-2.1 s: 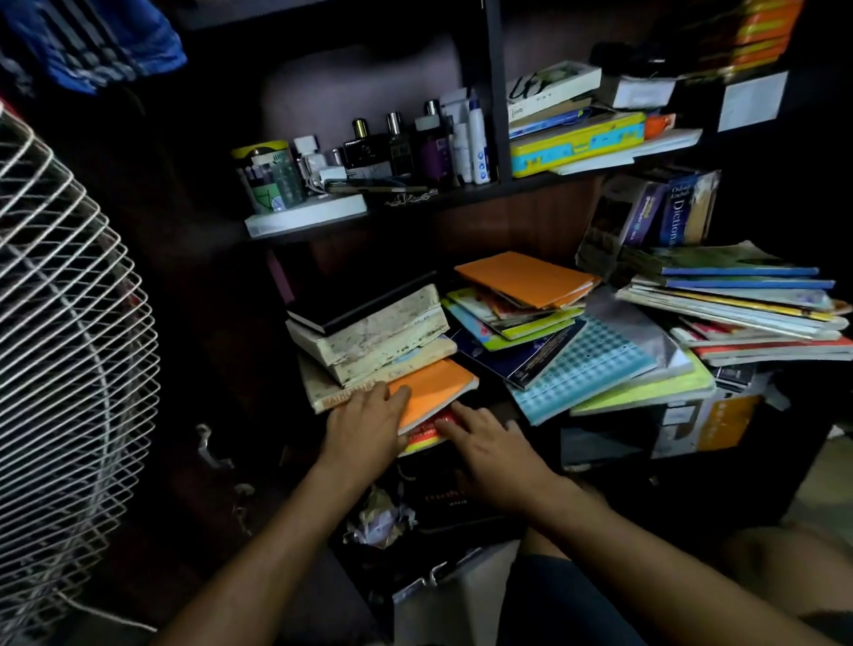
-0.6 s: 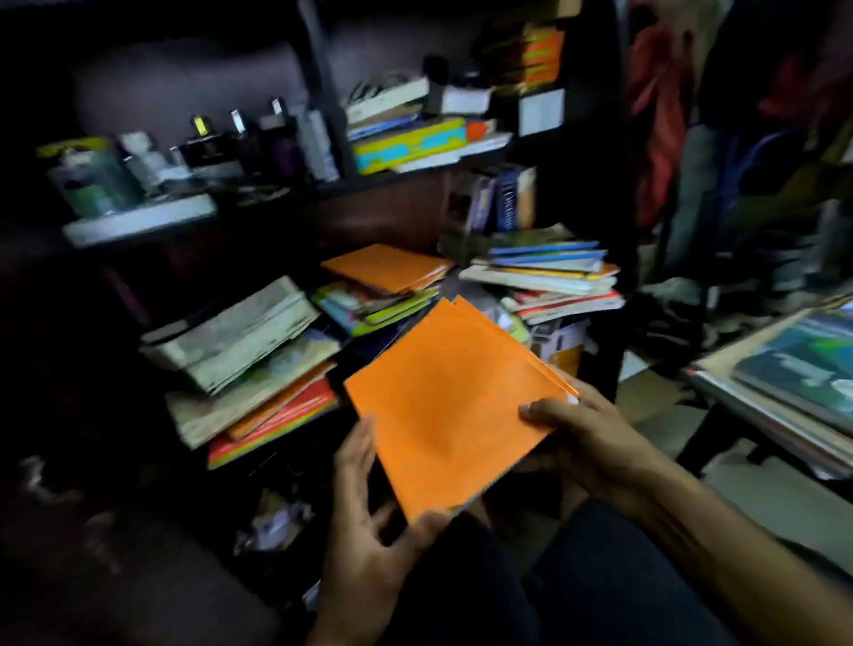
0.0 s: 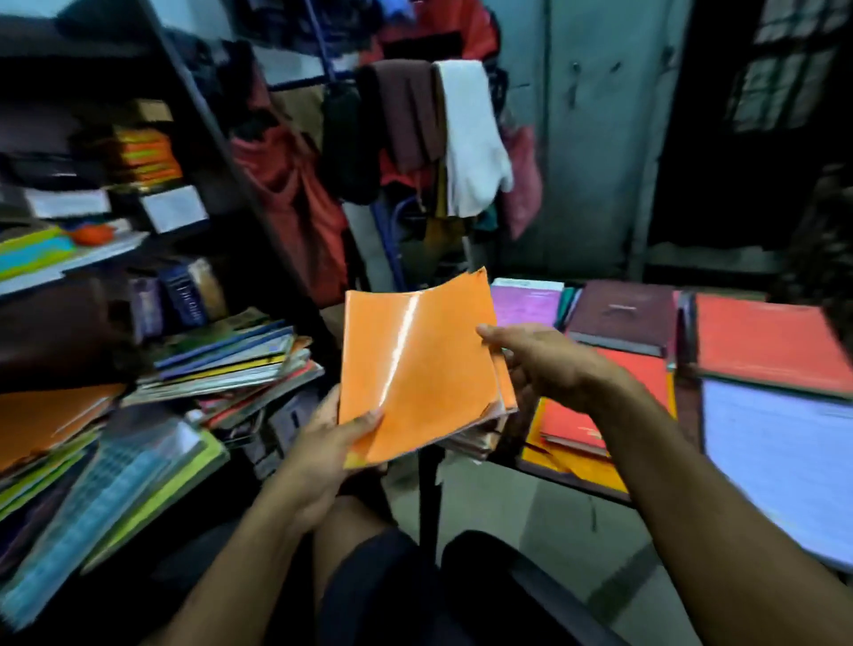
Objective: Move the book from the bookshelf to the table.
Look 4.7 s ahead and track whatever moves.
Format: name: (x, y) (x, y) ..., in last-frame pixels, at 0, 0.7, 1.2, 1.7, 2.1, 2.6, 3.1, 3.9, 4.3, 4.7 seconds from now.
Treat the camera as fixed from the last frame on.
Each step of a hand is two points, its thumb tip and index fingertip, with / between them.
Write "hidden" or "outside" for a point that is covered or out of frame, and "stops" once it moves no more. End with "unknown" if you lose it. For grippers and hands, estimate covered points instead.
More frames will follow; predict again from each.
plain orange notebook: (420, 366) (490, 370) (511, 369) stops
orange notebook with yellow cartoon label: (496, 353) (627, 397) hidden hidden hidden hidden hidden (610, 415) stops
orange-covered notebook: outside outside outside outside outside outside outside (568, 386) (580, 358) (589, 337)
red and black paperback: outside outside outside outside outside outside outside (483, 346) (553, 275) (615, 302)
left hand: (382, 412)/(380, 382) (448, 376)/(428, 353) (122, 556)/(100, 534) outside outside outside outside (454, 352)/(447, 342) (547, 279)/(526, 271) (603, 334)/(602, 343)
right hand: (476, 329)/(470, 361) (671, 393)/(724, 393) (203, 537)/(214, 518) outside outside outside (42, 467)/(18, 470) (537, 338)/(559, 355) (595, 287)/(620, 281) (648, 318)/(652, 303)

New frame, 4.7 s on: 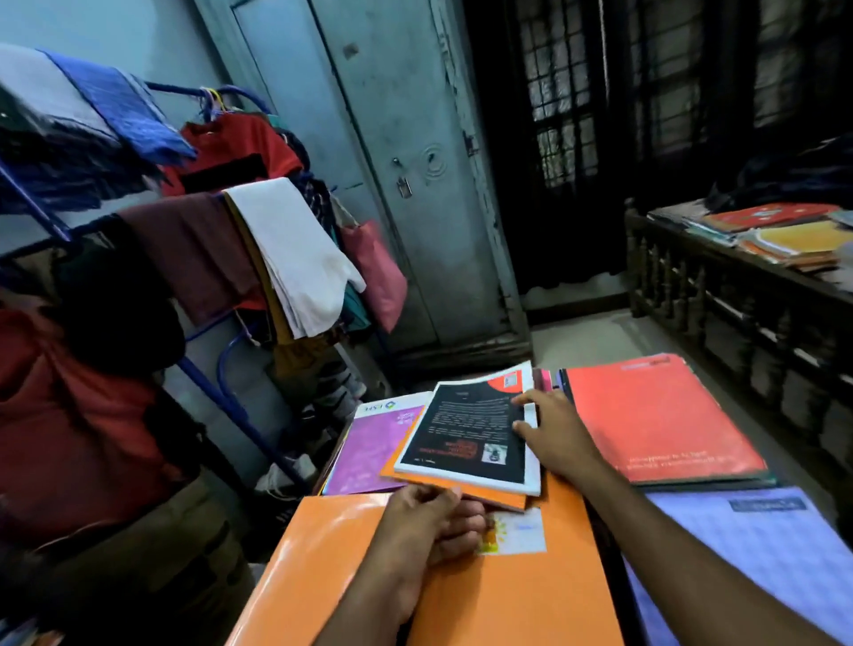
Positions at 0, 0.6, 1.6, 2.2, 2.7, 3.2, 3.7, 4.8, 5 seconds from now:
orange-covered notebook: (453, 489) (502, 464) (494, 415) (501, 405) (503, 403) (498, 407) (492, 404) stops
red and black paperback: (469, 430) (510, 405) (372, 438) (374, 441) (378, 440) (380, 440) (380, 438) hidden hidden
left hand: (462, 493)/(466, 501) (489, 482)/(470, 504) (394, 450)/(385, 468) (391, 473)/(393, 452) (432, 492)/(422, 471) (396, 475)/(407, 471) (390, 465)/(395, 465) outside outside
right hand: (515, 430)/(514, 408) (559, 390)/(559, 374) (479, 465)/(480, 427) (487, 446)/(471, 427) (483, 470)/(472, 430) (484, 472)/(468, 444) (482, 472)/(464, 441) outside outside

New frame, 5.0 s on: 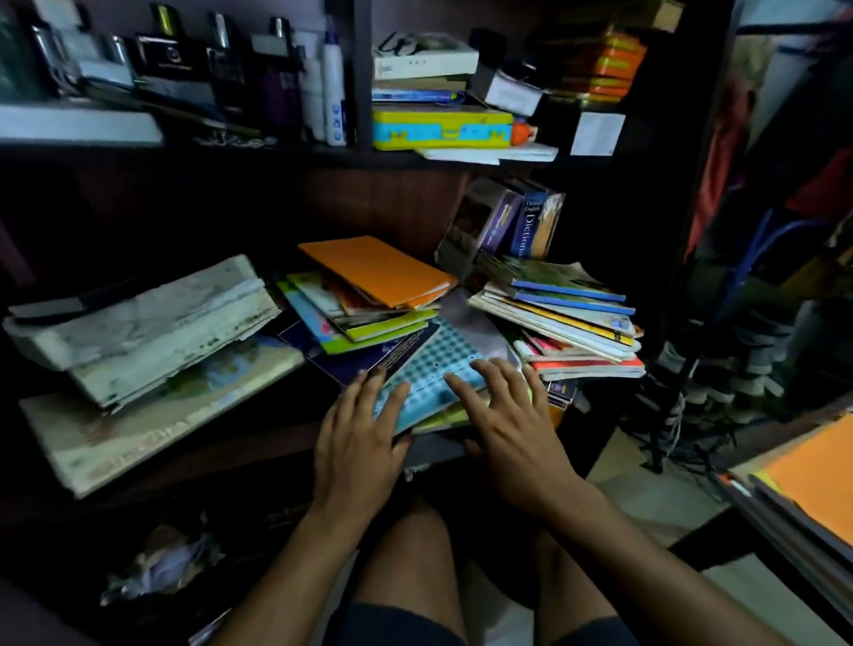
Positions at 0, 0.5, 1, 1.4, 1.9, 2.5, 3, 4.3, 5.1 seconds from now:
notebook stack with teal checked cover: (433, 370) (424, 369) (425, 357) (449, 368) (486, 440) (739, 557) outside hidden hidden
left hand: (405, 449)/(398, 389) (371, 419)/(386, 379) (361, 404)/(368, 372) (434, 458)/(424, 388) (420, 509)/(482, 473) (699, 609)/(616, 500) outside unknown
right hand: (468, 452)/(455, 379) (452, 428)/(414, 365) (492, 420)/(470, 377) (468, 434)/(468, 391) (592, 419)/(540, 444) (811, 615)/(808, 518) outside unknown

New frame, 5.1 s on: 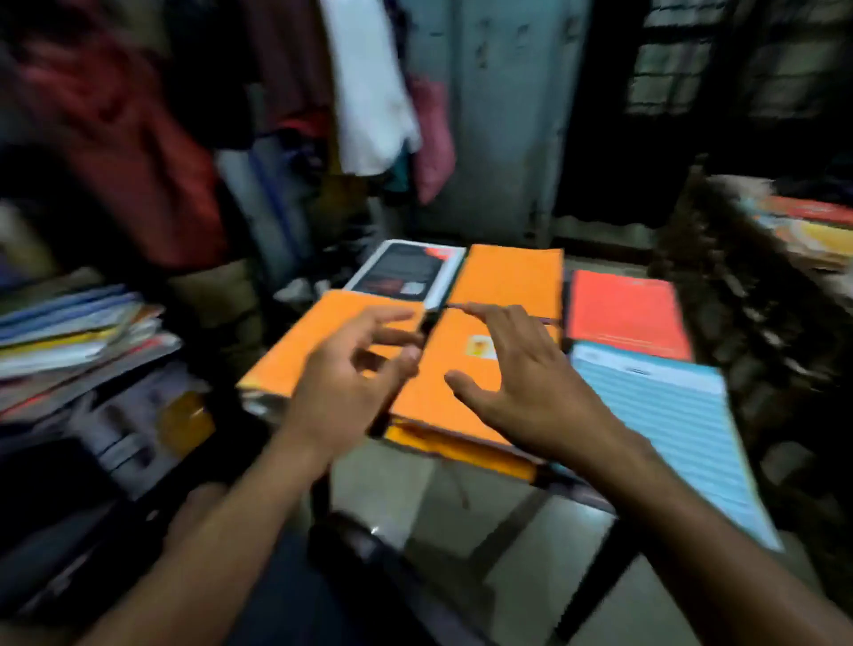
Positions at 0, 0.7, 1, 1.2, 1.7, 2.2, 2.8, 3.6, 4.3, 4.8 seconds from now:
booklet stack with white school handbook: (73, 349) (73, 349) (73, 349) (24, 371) (32, 369) (11, 369) (23, 396) outside (121, 386) (313, 321)
left hand: (420, 355)/(414, 315) outside outside outside outside outside outside outside outside (299, 332)/(263, 276)
right hand: (452, 375)/(461, 315) outside/(4, 380) (6, 394)/outside (39, 390)/(2, 316) (39, 376)/outside (58, 388)/outside (70, 418)/outside outside (53, 397)/(79, 348) (324, 333)/(354, 276)

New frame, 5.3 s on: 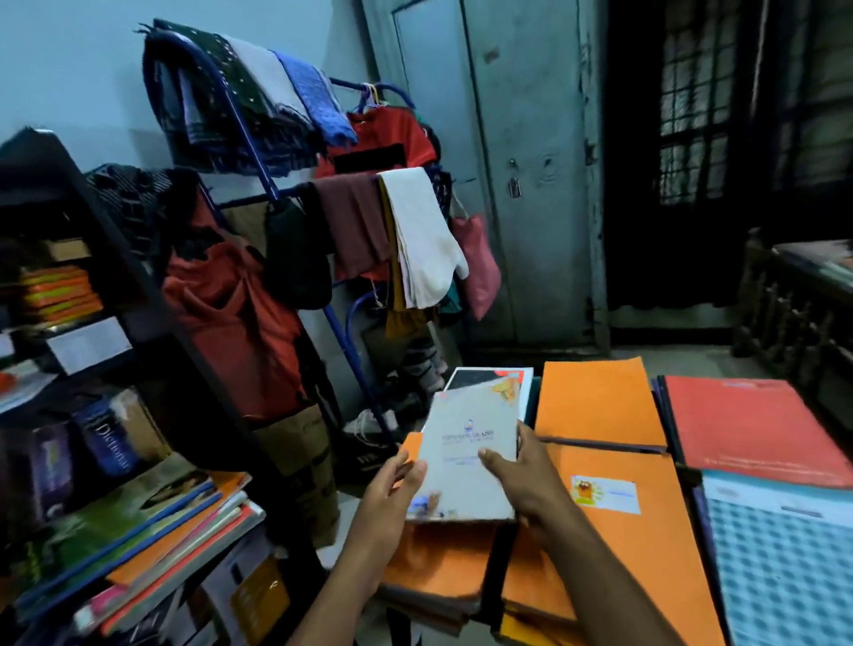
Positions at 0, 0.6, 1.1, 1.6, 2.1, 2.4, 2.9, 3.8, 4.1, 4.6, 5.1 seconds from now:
booklet stack with white school handbook: (467, 450) (481, 398) (476, 394) (479, 392) stops
green Josco book: (107, 522) (107, 522) (107, 522) (107, 522) (107, 522) (107, 522) (92, 529) (48, 570) (301, 478) (430, 486) (448, 490)
green Josco book: (120, 551) (120, 551) (120, 551) (120, 551) (120, 551) (120, 551) (127, 556) (129, 582) (309, 508) (419, 528) (419, 518)
left hand: (434, 459)/(420, 451) (429, 484)/(429, 471) (426, 483)/(424, 465) (429, 484)/(424, 466) (290, 496)/(292, 473) (96, 600)/(53, 566) (55, 620)/(34, 578) (48, 637)/(32, 620) (312, 553)/(305, 526) (477, 557)/(471, 522) (517, 525)/(498, 521)
right hand: (479, 454)/(491, 430) (487, 419)/(496, 396) (476, 423)/(500, 375) (488, 431)/(503, 398) (385, 449)/(387, 434) (225, 525)/(233, 487) (175, 519)/(176, 473) (222, 554)/(202, 519) (419, 446)/(401, 415) (496, 477)/(476, 447) (504, 463)/(495, 439)

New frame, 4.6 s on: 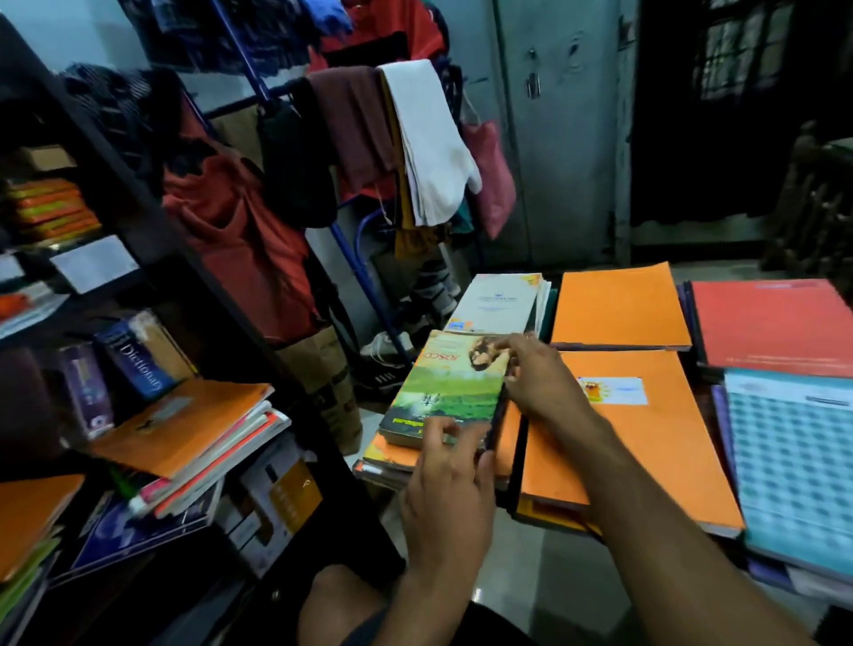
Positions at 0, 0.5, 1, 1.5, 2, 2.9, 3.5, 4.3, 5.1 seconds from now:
green Josco book: (446, 384) (465, 384) (605, 399) (632, 416) hidden hidden hidden hidden hidden
green Josco book: (437, 429) (436, 420) (464, 381) stops
notebook stack with orange labelled cover: (187, 433) (187, 433) (187, 433) (187, 433) (173, 435) (170, 458) (137, 417) (86, 434) (125, 415)
left hand: (494, 447)/(488, 416) (534, 417)/(515, 416) (582, 454)/(565, 430) (383, 451)/(385, 438) (180, 492)/(150, 460) (73, 505)/(92, 490) (77, 498)/(62, 482) (66, 482)/(35, 464) (92, 459)/(72, 438)
right hand: (513, 379)/(492, 352) (521, 364)/(512, 342) (580, 408)/(559, 384) (397, 422)/(392, 398) (209, 423)/(237, 388) (202, 453)/(234, 445) (154, 450)/(183, 408) (144, 456)/(143, 407) (137, 457)/(147, 397)

